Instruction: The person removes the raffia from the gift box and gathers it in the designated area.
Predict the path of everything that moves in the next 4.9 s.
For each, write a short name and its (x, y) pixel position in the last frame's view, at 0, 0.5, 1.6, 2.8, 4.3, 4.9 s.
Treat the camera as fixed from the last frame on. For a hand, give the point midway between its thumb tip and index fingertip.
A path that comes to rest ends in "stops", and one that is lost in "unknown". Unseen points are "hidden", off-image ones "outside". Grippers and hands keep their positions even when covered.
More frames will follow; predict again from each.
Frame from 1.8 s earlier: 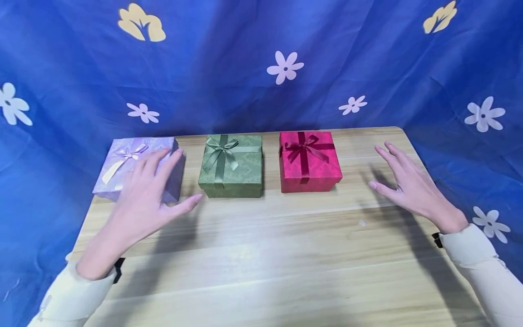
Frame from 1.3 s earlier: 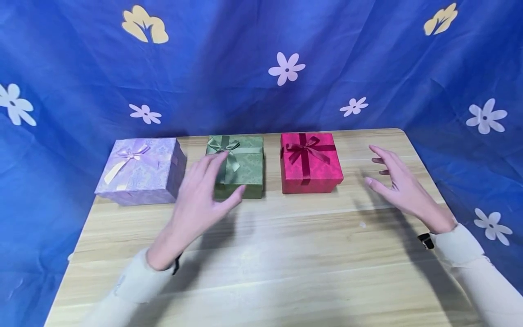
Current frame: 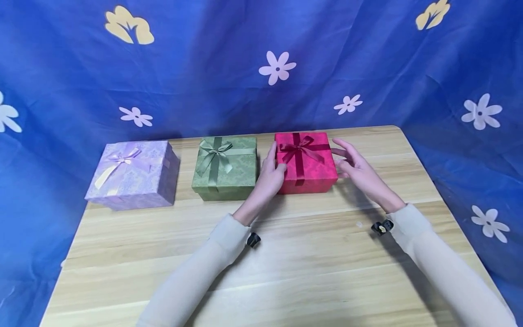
red gift box lid: (306, 157) (306, 157) (310, 152) (320, 156) (322, 212) (318, 219)
left hand: (265, 151) (266, 150) (268, 144) (274, 159) (274, 202) (278, 222)
right hand: (322, 149) (317, 148) (322, 143) (337, 159) (345, 206) (335, 216)

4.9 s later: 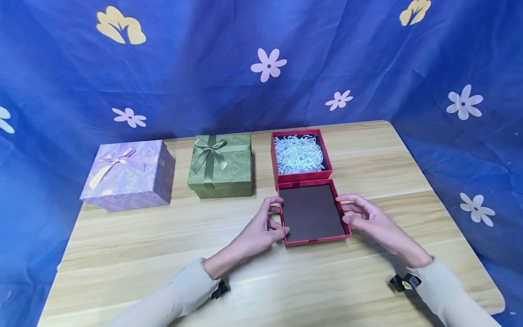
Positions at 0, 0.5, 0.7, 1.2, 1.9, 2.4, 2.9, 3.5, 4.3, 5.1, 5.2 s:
clump of light blue raffia: (298, 154) (298, 154) (298, 154) (298, 154) (298, 154) (298, 154) (294, 154) (289, 156) (288, 158) (294, 155) (294, 153)
left hand: (274, 217) (271, 220) (270, 220) (267, 207) (268, 175) (274, 163) (273, 158) (273, 156) (273, 157) (271, 159) (270, 161)
right hand: (329, 209) (321, 213) (321, 213) (322, 207) (317, 166) (296, 149) (277, 149) (269, 156) (268, 157) (276, 144) (277, 142)

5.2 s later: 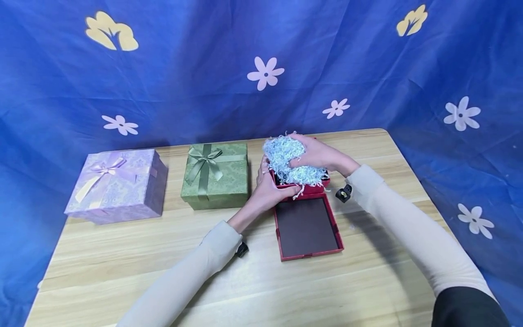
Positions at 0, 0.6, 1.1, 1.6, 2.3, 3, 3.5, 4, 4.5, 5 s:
clump of light blue raffia: (292, 162) (309, 146) (334, 136) (350, 133) (349, 137) (345, 142) stops
left hand: (267, 170) (270, 165) (272, 162) (272, 162) (272, 162) (272, 162) (271, 162) (267, 159) (265, 155) (247, 156)
right hand: (274, 150) (294, 131) (321, 119) (339, 118) (342, 126) (335, 129) (339, 131) (349, 129) (346, 129) (330, 136)

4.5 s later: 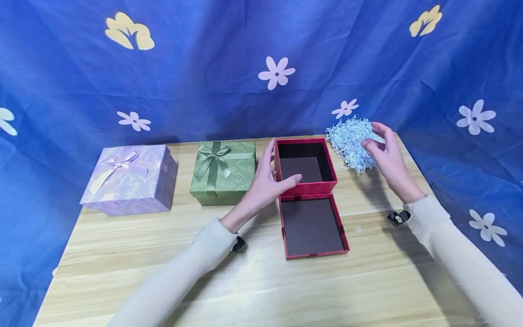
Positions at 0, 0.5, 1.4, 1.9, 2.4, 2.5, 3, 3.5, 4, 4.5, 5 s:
left hand: (273, 155) (256, 155) (190, 156) (176, 158) (181, 158) (181, 158) (182, 157) (178, 157) (177, 153) (176, 161) (167, 169)
right hand: (356, 130) (339, 137) (287, 153) (253, 163) (238, 160) (237, 159) (237, 160) (233, 157) (235, 153) (239, 155) (238, 160)

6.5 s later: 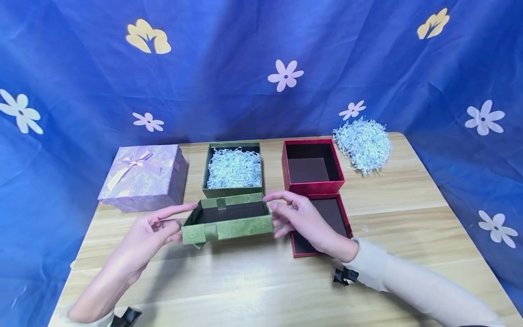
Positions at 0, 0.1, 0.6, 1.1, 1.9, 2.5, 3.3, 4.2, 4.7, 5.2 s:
green gift box lid: (228, 220) (228, 223) (233, 233) stops
clump of light blue raffia: (235, 169) (235, 169) (235, 169) (235, 169) (235, 169) (235, 169) (235, 169) (221, 169) stops
left hand: (176, 213) (177, 214) (184, 233) (187, 238) (178, 225) (181, 195) (194, 174) (202, 172) stops
right hand: (252, 204) (251, 210) (249, 234) (247, 238) (245, 219) (246, 174) (209, 158) (204, 170) (207, 171) (206, 166)

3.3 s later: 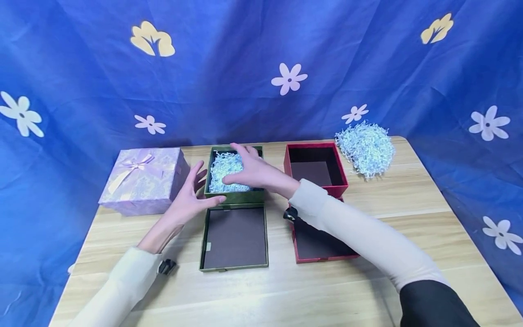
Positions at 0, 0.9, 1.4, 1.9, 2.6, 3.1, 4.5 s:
clump of light blue raffia: (229, 172) (224, 173) (225, 176) (225, 174) (229, 166) (244, 154) (350, 137)
left hand: (196, 177) (204, 175) (205, 175) (204, 176) (202, 178) (204, 171) (206, 169)
right hand: (212, 161) (205, 173) (208, 174) (208, 169) (213, 152) (227, 134) (334, 114)

